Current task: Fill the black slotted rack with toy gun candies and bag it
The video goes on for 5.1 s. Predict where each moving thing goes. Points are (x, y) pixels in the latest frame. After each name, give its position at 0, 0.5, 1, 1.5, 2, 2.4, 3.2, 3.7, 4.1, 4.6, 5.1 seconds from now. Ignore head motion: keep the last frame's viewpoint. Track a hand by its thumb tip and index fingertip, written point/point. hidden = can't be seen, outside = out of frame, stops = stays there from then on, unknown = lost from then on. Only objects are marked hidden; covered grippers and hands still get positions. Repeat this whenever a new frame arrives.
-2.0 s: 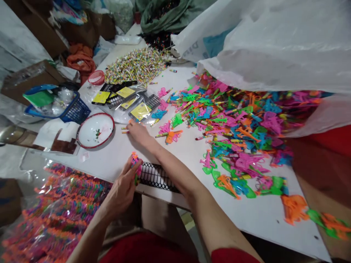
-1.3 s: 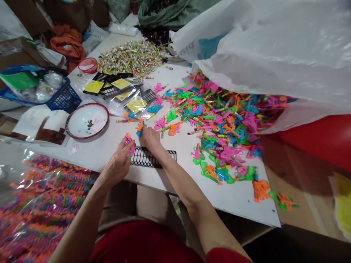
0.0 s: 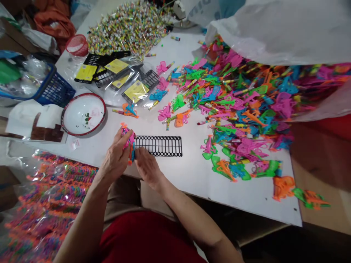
black slotted rack: (156, 146) (159, 147) (160, 147) (160, 147) (160, 147) (155, 153) (150, 160) (152, 154) (157, 155) (154, 157) (151, 156)
blue and orange toy gun: (129, 110) (129, 110) (129, 110) (129, 110) (129, 110) (129, 110) (142, 125) (150, 122) (137, 140) (134, 145) (127, 146)
left hand: (130, 144)/(133, 131) (134, 147)/(133, 131) (132, 148)/(132, 132) (137, 148)/(132, 131) (134, 151)/(133, 132) (129, 156)/(131, 136) (127, 162)/(130, 141) (127, 155)/(130, 134) (127, 155)/(131, 135) (129, 157)/(134, 137) (129, 157)/(135, 141)
right hand: (138, 156)/(135, 157) (138, 156)/(134, 157) (141, 144)/(139, 139) (138, 147)/(136, 145) (137, 149)/(133, 149) (139, 153)/(132, 149) (149, 135)/(148, 132) (144, 139)/(148, 134) (139, 142)/(136, 142) (138, 142)/(137, 141) (125, 132)/(123, 125)

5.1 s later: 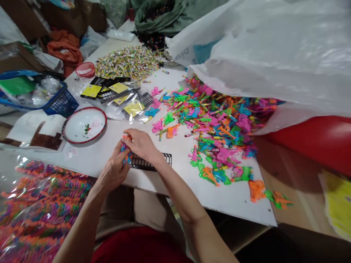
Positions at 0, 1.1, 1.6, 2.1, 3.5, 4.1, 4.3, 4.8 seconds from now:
black slotted rack: (147, 161) (151, 157) (153, 156) (156, 156) (156, 154) (157, 156) (154, 156) (150, 158)
blue and orange toy gun: (128, 150) (135, 150) hidden hidden (138, 141) (139, 141) hidden hidden
orange and pink toy gun: (172, 131) (174, 137) hidden (315, 229) (138, 150) (138, 153) (138, 152) (137, 155)
pink toy gun: (157, 126) (157, 126) (157, 126) (157, 126) (157, 126) (157, 126) (159, 128) (150, 146)
right hand: (126, 139)/(125, 133) (172, 145)/(174, 148) unknown

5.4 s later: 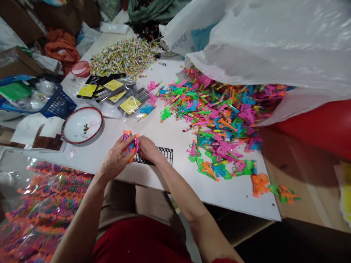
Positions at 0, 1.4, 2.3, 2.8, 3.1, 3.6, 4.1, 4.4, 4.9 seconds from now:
black slotted rack: (148, 156) (150, 153) (150, 152) (152, 151) (153, 150) (154, 155) (153, 153) stops
blue toy gun: (147, 110) (155, 116) (151, 121) (146, 152) (138, 151) (138, 155) (141, 152) stops
green toy gun: (166, 114) (166, 114) (166, 114) (166, 114) (166, 114) (166, 114) (164, 114) (155, 126) (166, 139)
right hand: (141, 147)/(137, 144) (155, 129)/(154, 128) (151, 130)/(153, 130) (143, 158)/(142, 157) (143, 158)/(140, 158) (141, 162)/(138, 163) (172, 113)/(169, 113) (161, 133)/(160, 131) (150, 145)/(151, 144)

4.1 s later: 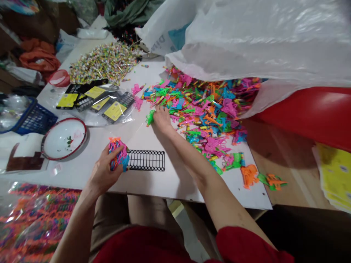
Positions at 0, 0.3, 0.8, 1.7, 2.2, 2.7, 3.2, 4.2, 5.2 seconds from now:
black slotted rack: (141, 160) (139, 160) (138, 159) (137, 165) (139, 163) (141, 156) (138, 159) (143, 160) (142, 150)
green toy gun: (150, 118) (141, 132) (153, 143) (129, 156) (131, 157) (131, 156) (129, 155) hidden hidden
pink toy gun: (138, 103) (138, 103) (138, 103) (138, 103) (138, 103) (140, 103) (147, 144) (132, 165) (137, 159)
left hand: (120, 164)/(122, 147) (120, 162)/(123, 145) (121, 161)/(123, 145) (116, 158)/(115, 147) (131, 147)/(130, 139) (130, 147)/(129, 141) (130, 143)/(127, 137) (131, 145)/(129, 140) (139, 147)/(141, 144)
right hand: (157, 115)/(155, 116) (148, 137)/(147, 136) (137, 152)/(139, 150) (133, 155)/(131, 152) (134, 156)/(132, 154) (142, 99)/(140, 101) (146, 154)/(146, 153) (137, 177)/(132, 164) (141, 89)/(137, 88)

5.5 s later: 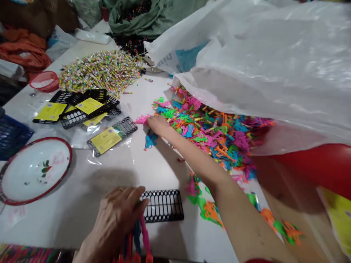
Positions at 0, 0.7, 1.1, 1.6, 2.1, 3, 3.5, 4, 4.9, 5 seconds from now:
black slotted rack: (149, 206) (156, 219) (157, 222) (163, 217) (161, 221) (157, 226) (157, 225) (160, 221) (161, 231) (164, 230)
pink toy gun: (145, 234) (150, 238) (152, 240) (154, 241) (148, 251) hidden hidden hidden hidden hidden
pink toy gun: (143, 120) (173, 175) (162, 188) (148, 194) (140, 196) (146, 220) (143, 216) (144, 217) hidden hidden
blue toy gun: (150, 139) (150, 139) (150, 139) (150, 139) (150, 139) (146, 145) (141, 158) (145, 188) (136, 196) (136, 195)
left hand: (146, 198)/(146, 192) (145, 198)/(141, 186) (147, 199)/(141, 187) (144, 199)/(143, 192) (152, 207)/(145, 187) (150, 212)/(148, 189) (148, 208)/(144, 185) (148, 211)/(144, 186) (151, 255)/(153, 249) (151, 256)/(154, 251)
right hand: (150, 124)/(148, 123) (172, 202)/(169, 194) (162, 208)/(160, 199) (146, 199)/(144, 197) (147, 200)/(144, 192) (143, 162)/(139, 160) (164, 178)/(163, 174) (149, 224)/(147, 217) (162, 212)/(156, 206) (178, 182)/(172, 176)

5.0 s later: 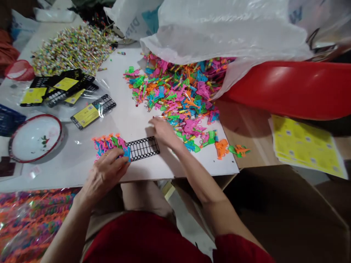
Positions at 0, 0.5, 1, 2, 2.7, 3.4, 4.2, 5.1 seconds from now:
blue toy gun: (127, 153) (127, 154) (128, 158) (125, 158) stops
green and orange toy gun: hidden hidden hidden (132, 140) (126, 143) stops
green toy gun: hidden hidden (143, 111) (143, 111) (143, 111) (138, 119) (132, 109) (133, 153)
small candy tube: (155, 119) (147, 125) (153, 123) stops
left hand: (126, 162)/(128, 161) (126, 163)/(129, 161) (127, 151)/(124, 144) (125, 150)/(126, 143) (124, 150)/(127, 142) (122, 148)/(124, 138) stops
right hand: (151, 129)/(147, 127) (150, 131)/(147, 131) (164, 105)/(161, 104) (131, 148)/(130, 147) (132, 146)/(129, 144) (144, 116)/(142, 116) (140, 121)/(138, 119) (133, 161)/(130, 162)

